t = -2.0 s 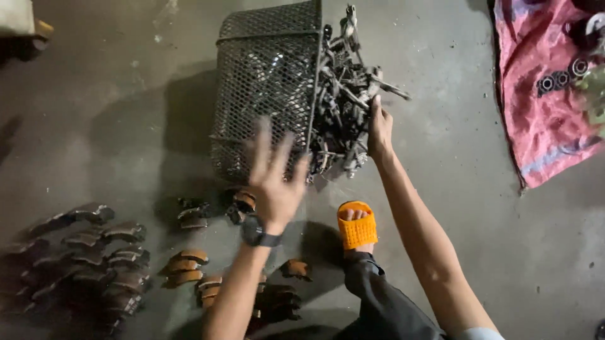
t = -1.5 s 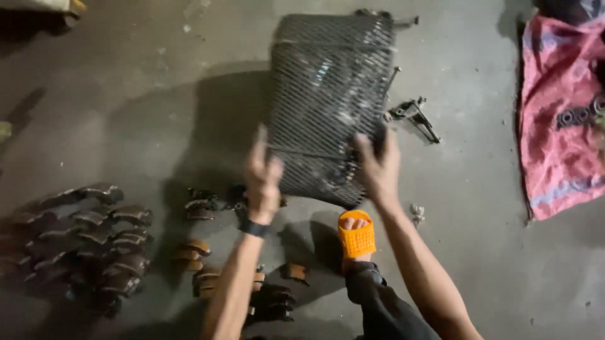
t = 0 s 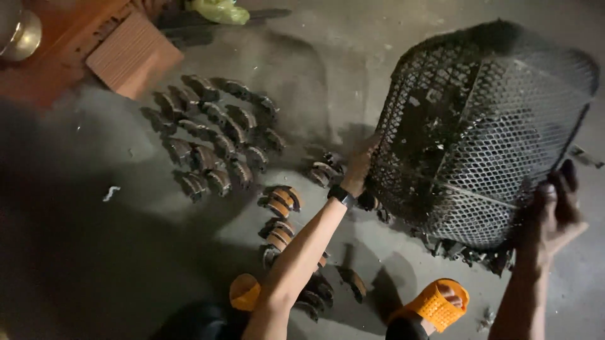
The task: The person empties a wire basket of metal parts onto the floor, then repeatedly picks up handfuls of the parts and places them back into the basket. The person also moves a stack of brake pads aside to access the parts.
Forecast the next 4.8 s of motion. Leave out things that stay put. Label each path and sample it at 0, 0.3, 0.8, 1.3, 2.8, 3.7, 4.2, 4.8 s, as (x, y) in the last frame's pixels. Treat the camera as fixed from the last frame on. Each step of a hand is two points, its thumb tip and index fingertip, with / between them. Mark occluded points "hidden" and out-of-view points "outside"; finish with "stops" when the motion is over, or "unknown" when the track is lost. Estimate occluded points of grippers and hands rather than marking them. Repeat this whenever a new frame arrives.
black wire mesh basket: (477, 137) (445, 78) (337, 66) (300, 67) stops
bunch of bolts and brake shoes: hidden hidden hidden hidden (420, 254) (404, 276) (401, 268) (408, 266)
left hand: (372, 149)/(381, 134) (333, 110)/(329, 121) (201, 241)/(209, 239) (271, 218)/(277, 213) (412, 261)/(404, 249) (406, 283)/(402, 282) (411, 284)/(402, 288) (419, 285)/(413, 286)
right hand: (548, 184)/(542, 173) (449, 121)/(461, 90) (318, 100)/(325, 99) unknown

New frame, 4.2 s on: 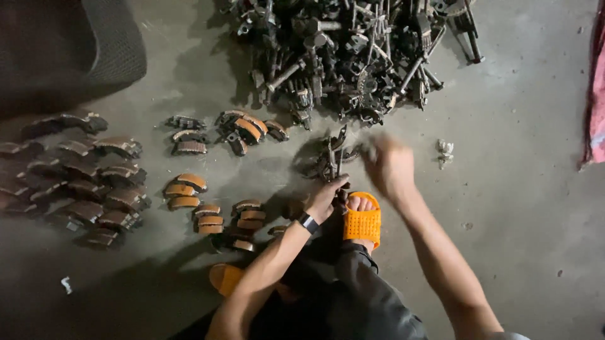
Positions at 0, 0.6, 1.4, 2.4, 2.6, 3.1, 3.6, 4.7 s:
left hand: (349, 177)/(346, 185) (346, 178)/(346, 180) (347, 163)/(343, 170) (347, 163)/(346, 172) (350, 170)/(347, 175) (347, 170)/(347, 180) (345, 169)/(346, 178) (338, 178)/(337, 178)
right hand: (359, 152)/(364, 151) (352, 112)/(348, 93) (348, 168)/(347, 169) (371, 171)/(364, 171) (345, 144)/(345, 136) (380, 112)/(376, 104) (401, 81)/(396, 79) (405, 119)/(402, 113)

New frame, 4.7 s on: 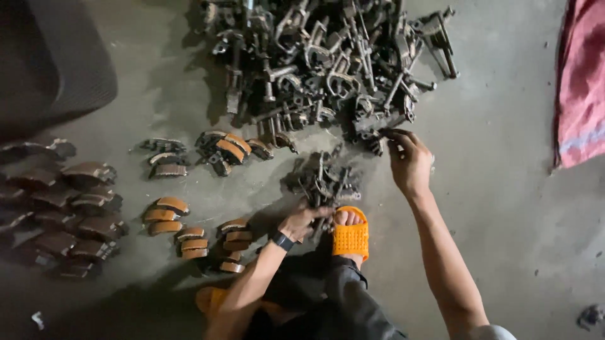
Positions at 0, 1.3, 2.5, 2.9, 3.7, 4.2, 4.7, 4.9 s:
bunch of bolts and brake shoes: hidden hidden hidden hidden (304, 170) (325, 185) stops
cluster of brake shoes with long bolts: hidden (394, 152) (394, 152) (394, 152) (385, 152) (382, 153) (372, 143) (368, 140)
right hand: (390, 140)/(387, 135) (407, 112)/(426, 93) (419, 83)/(428, 72) (420, 118)/(430, 107) (393, 181)/(400, 159) (399, 177)/(403, 173) (357, 170)/(378, 140) (357, 165)/(376, 135)

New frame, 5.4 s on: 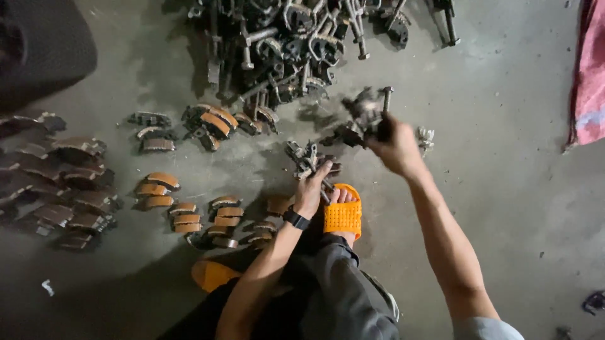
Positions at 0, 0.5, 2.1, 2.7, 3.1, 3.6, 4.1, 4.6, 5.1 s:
bunch of bolts and brake shoes: (310, 162) (346, 156) outside hidden hidden hidden hidden hidden hidden
cluster of brake shoes with long bolts: (369, 113) (424, 124) hidden hidden hidden hidden hidden hidden hidden
bunch of bolts and brake shoes: hidden hidden hidden hidden hidden (335, 141) (351, 144) (312, 150) (348, 164)
brake shoe with long bolt: hidden hidden hidden hidden hidden (309, 112) (173, 46) stops
left hand: (336, 157)/(331, 161) (338, 158)/(339, 148) outside (224, 129)/(221, 121) (273, 98)/(254, 78) (301, 136)/(300, 135) (326, 139)/(331, 130) (315, 172)/(303, 167) (350, 184)/(353, 168)
right hand: (365, 143)/(374, 120) (449, 137)/(423, 117) outside (272, 162)/(279, 170) (278, 128)/(282, 123) (354, 136)/(354, 136) (331, 90)/(331, 74) (369, 110)/(363, 94) (420, 189)/(400, 186)

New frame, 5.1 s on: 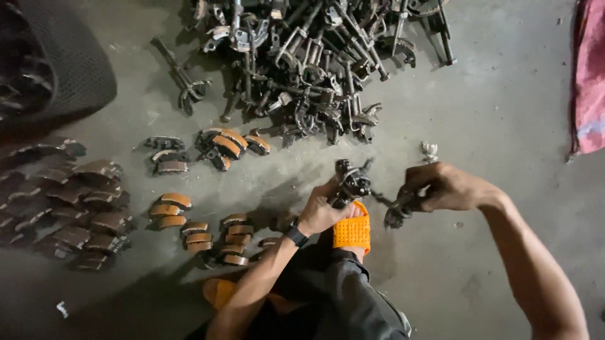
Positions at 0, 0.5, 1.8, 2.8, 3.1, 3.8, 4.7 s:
bunch of bolts and brake shoes: (350, 183) (325, 185) (300, 178) (296, 171) (283, 165) outside hidden
left hand: (352, 203)/(354, 187) (347, 206)/(335, 208) (329, 208)/(320, 214) (315, 205)/(312, 205) (304, 198)/(310, 185) (42, 175)/(50, 119) outside
right hand: (419, 206)/(400, 203) (367, 131)/(368, 132) (384, 154)/(386, 148) (367, 133)/(374, 145) (358, 186)/(359, 203) (215, 195)/(215, 187) (273, 145)/(273, 144)

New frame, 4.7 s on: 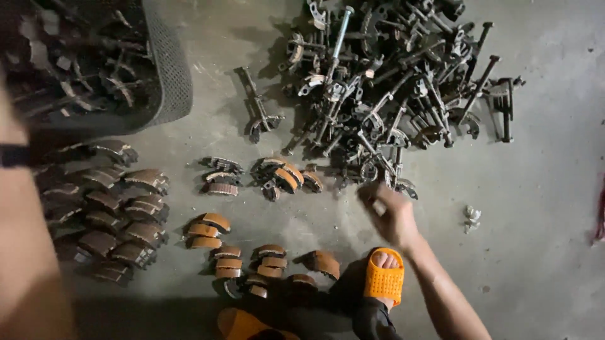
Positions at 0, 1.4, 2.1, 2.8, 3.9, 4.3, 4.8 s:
brake shoe with long bolt: (257, 109) (251, 107) (308, 150) (483, 251) stops
small handful of metal brake parts: hidden (430, 213) (447, 257) (497, 246) (474, 194) hidden hidden
clump of dark brake shoes: hidden hidden hidden (366, 172) (364, 173) (360, 199) (349, 195)
pair of long bolts with brake shoes: hidden hidden hidden hidden (414, 184) (413, 165) (404, 180)
left hand: (2, 61)/(10, 55) (241, 118)/(245, 111) (304, 143)/(303, 138) (445, 236)/(431, 225) (346, 189)/(345, 174) (373, 198)/(364, 223) (346, 205)/(349, 196)
right hand: (360, 199)/(360, 198) (405, 218)/(408, 219) (433, 259)/(433, 270) (481, 248)/(480, 257) (472, 187)/(463, 170) (402, 167)/(418, 172) (404, 194)/(412, 188)

